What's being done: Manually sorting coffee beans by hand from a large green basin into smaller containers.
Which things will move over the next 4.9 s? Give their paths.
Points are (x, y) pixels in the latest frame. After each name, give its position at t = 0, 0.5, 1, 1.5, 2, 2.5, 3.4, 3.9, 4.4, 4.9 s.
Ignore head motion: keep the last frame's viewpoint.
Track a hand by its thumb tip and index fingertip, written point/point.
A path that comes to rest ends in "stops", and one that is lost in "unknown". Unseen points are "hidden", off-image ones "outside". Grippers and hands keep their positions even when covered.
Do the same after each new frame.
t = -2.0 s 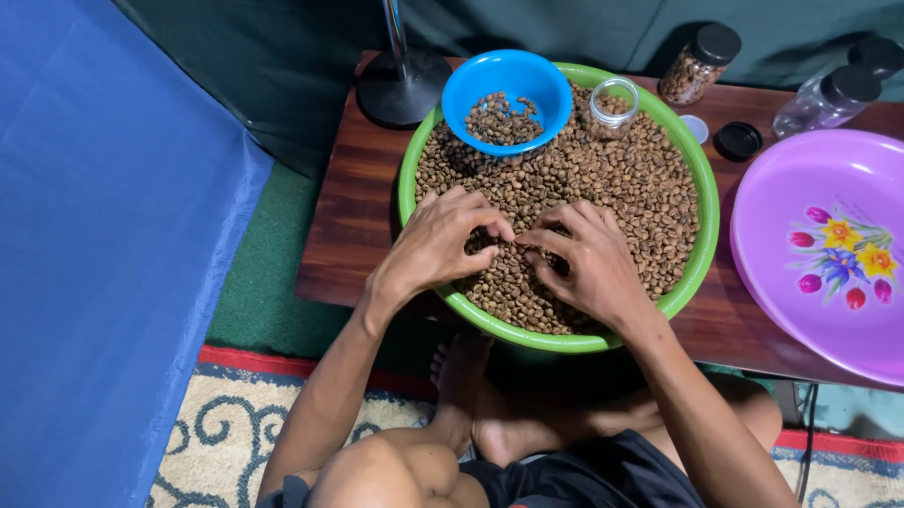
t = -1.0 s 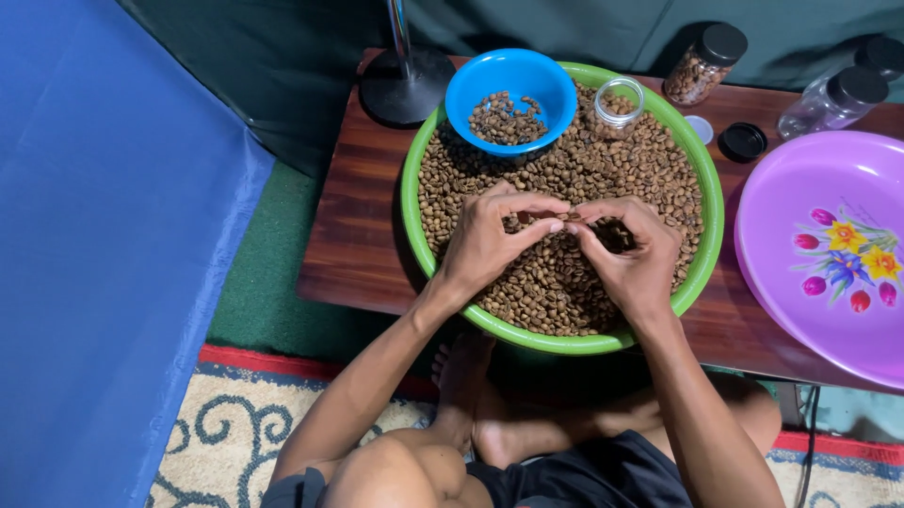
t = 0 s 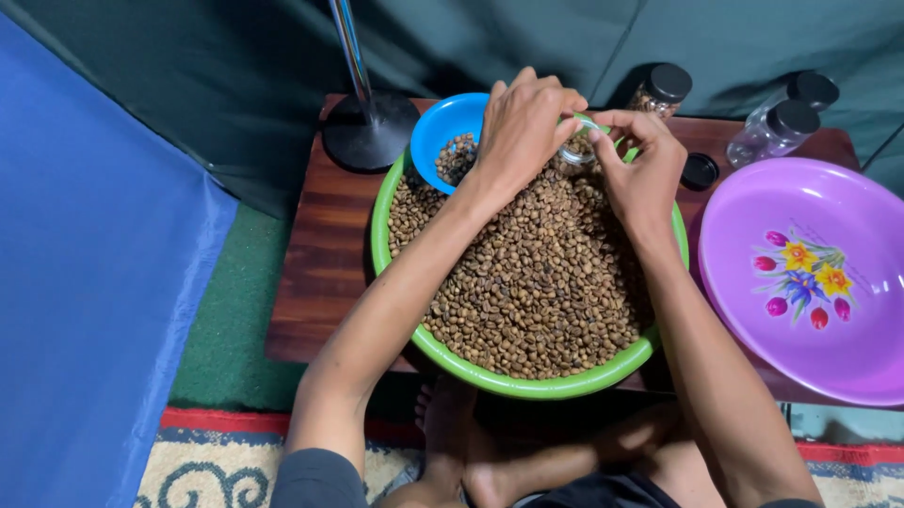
left hand: (576, 121)/(580, 106) (553, 219)/(558, 229) (490, 257)/(493, 249) (503, 267)/(502, 255) (513, 250)/(516, 251) (506, 237)/(511, 237) (545, 135)/(544, 138) (505, 218)/(499, 218) (487, 262)/(491, 234) (442, 335)/(413, 300)
right hand: (594, 137)/(596, 123) (604, 227)/(600, 214) (537, 263)/(530, 247) (544, 248)/(546, 230) (549, 245)/(549, 227) (550, 239)/(552, 222) (594, 142)/(588, 133) (625, 260)/(615, 225) (555, 252)/(544, 220) (638, 334)/(618, 271)

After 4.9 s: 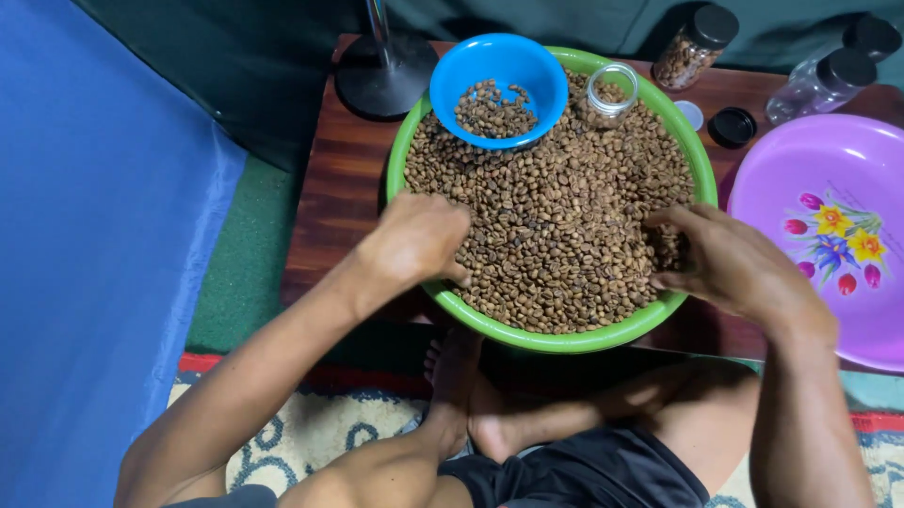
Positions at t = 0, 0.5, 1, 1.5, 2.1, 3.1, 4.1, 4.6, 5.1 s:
left hand: (462, 285)/(434, 247) (535, 205)/(541, 172) (505, 283)/(520, 264) (544, 157)/(557, 167) (536, 164)/(545, 151) (496, 103)/(507, 88) (539, 176)/(549, 178) (536, 204)/(546, 200) (536, 189)/(539, 186)
right hand: (667, 291)/(652, 225) (620, 214)/(600, 172) (608, 279)/(589, 266) (595, 184)/(589, 166) (564, 189)/(566, 175) (566, 114)/(556, 93) (590, 185)/(583, 174) (578, 215)/(575, 203) (562, 231)/(557, 211)

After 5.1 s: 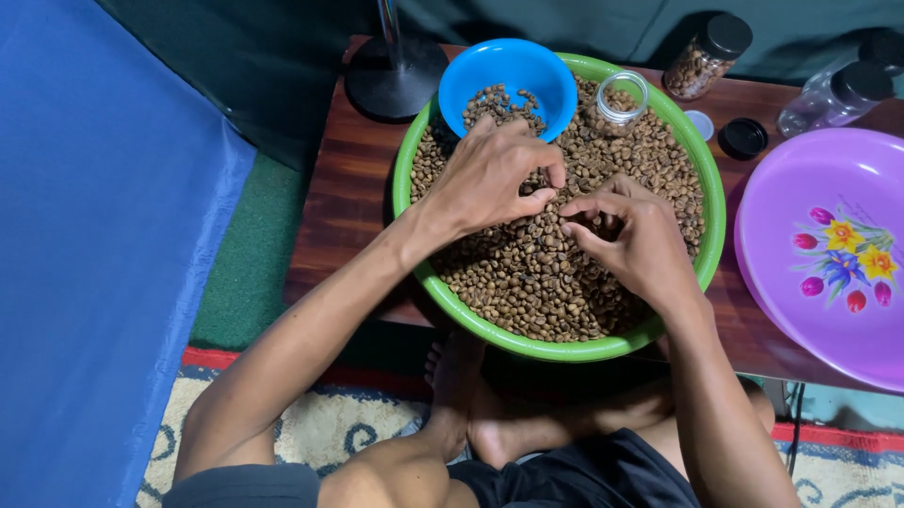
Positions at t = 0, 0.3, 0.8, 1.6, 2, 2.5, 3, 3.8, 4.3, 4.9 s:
coffee bean: hidden hidden hidden hidden (597, 211) (621, 177) (645, 83) hidden hidden hidden
left hand: (547, 190)/(550, 187) (551, 187)/(558, 182) (627, 76)/(634, 69) (540, 227)/(544, 213) (554, 240)/(559, 232) (574, 191)/(578, 190) (627, 83)/(630, 77) (531, 239)/(538, 225) (542, 236)/(550, 230) (580, 177)/(585, 173)
right hand: (572, 233)/(568, 213) (581, 214)/(585, 199) (653, 87)/(653, 70) (578, 239)/(577, 220) (603, 221)/(605, 206) (625, 185)/(628, 168) (649, 93)/(650, 78) (565, 243)/(554, 225) (602, 212)/(605, 197) (627, 175)/(627, 163)

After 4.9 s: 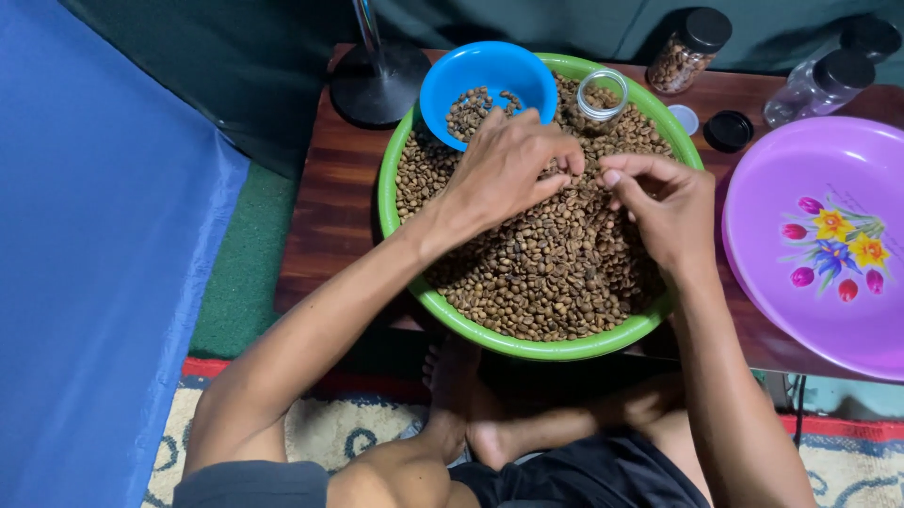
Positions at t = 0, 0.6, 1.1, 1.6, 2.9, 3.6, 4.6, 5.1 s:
left hand: (565, 177)/(570, 174) (575, 130)/(579, 128) (518, 207)/(532, 199) (528, 203)/(535, 189) (599, 93)/(615, 75) (538, 203)/(550, 200) (550, 221)/(548, 217) (563, 226)/(561, 221)
right hand: (611, 174)/(612, 162) (609, 169)/(605, 159) (567, 240)/(554, 221) (569, 230)/(568, 211) (626, 101)/(634, 81) (573, 240)/(569, 218) (578, 233)/(572, 215) (589, 228)/(588, 210)

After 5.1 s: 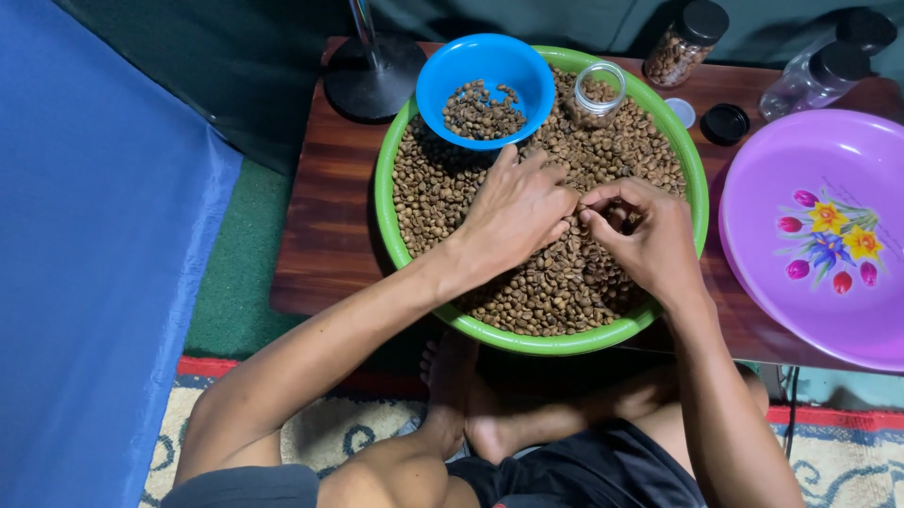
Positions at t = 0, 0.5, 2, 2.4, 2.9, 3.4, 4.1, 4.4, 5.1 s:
coffee bean: (581, 207) (582, 198) (584, 176) hidden hidden hidden hidden hidden hidden
coffee bean: hidden hidden hidden hidden hidden hidden (584, 203) (596, 192) (596, 190)
left hand: (562, 217)/(560, 211) (563, 205)/(566, 199) (567, 173)/(577, 164) (606, 66)/(602, 62) (544, 173)/(548, 176) (507, 197)/(515, 194) (527, 207)/(537, 202) (531, 215)/(542, 212) (543, 194)/(558, 181)
right hand: (588, 218)/(586, 200) (592, 198)/(598, 187) (599, 181)/(601, 158) (626, 82)/(625, 64) (577, 234)/(569, 222) (581, 227)/(581, 210) (590, 210)/(588, 198) (600, 199)/(605, 185) (606, 197)/(609, 182)

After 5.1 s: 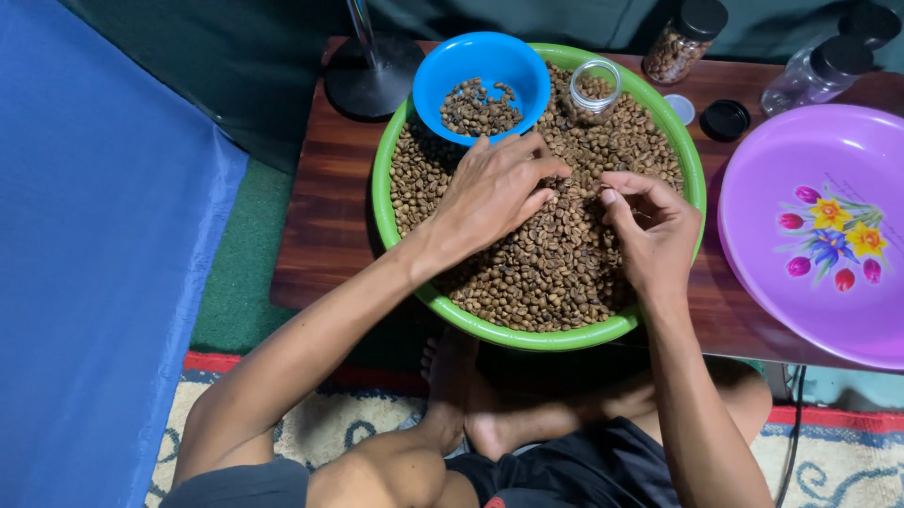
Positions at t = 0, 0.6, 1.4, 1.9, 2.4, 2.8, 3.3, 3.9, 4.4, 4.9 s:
left hand: (546, 191)/(560, 178) (565, 178)/(565, 175) (474, 83)/(484, 59) (480, 312)/(490, 307) (503, 197)/(506, 191) (505, 183)/(520, 166) (505, 190)/(518, 180) (510, 213)/(508, 206) (501, 119)/(507, 117) (473, 134)/(478, 125)
right hand: (608, 194)/(611, 178) (614, 188)/(615, 174) (526, 83)/(521, 50) (582, 315)/(553, 307) (574, 209)/(565, 192) (557, 198)/(548, 184) (566, 194)/(564, 182) (597, 182)/(595, 170) (572, 132)/(571, 111) (548, 146)/(540, 139)

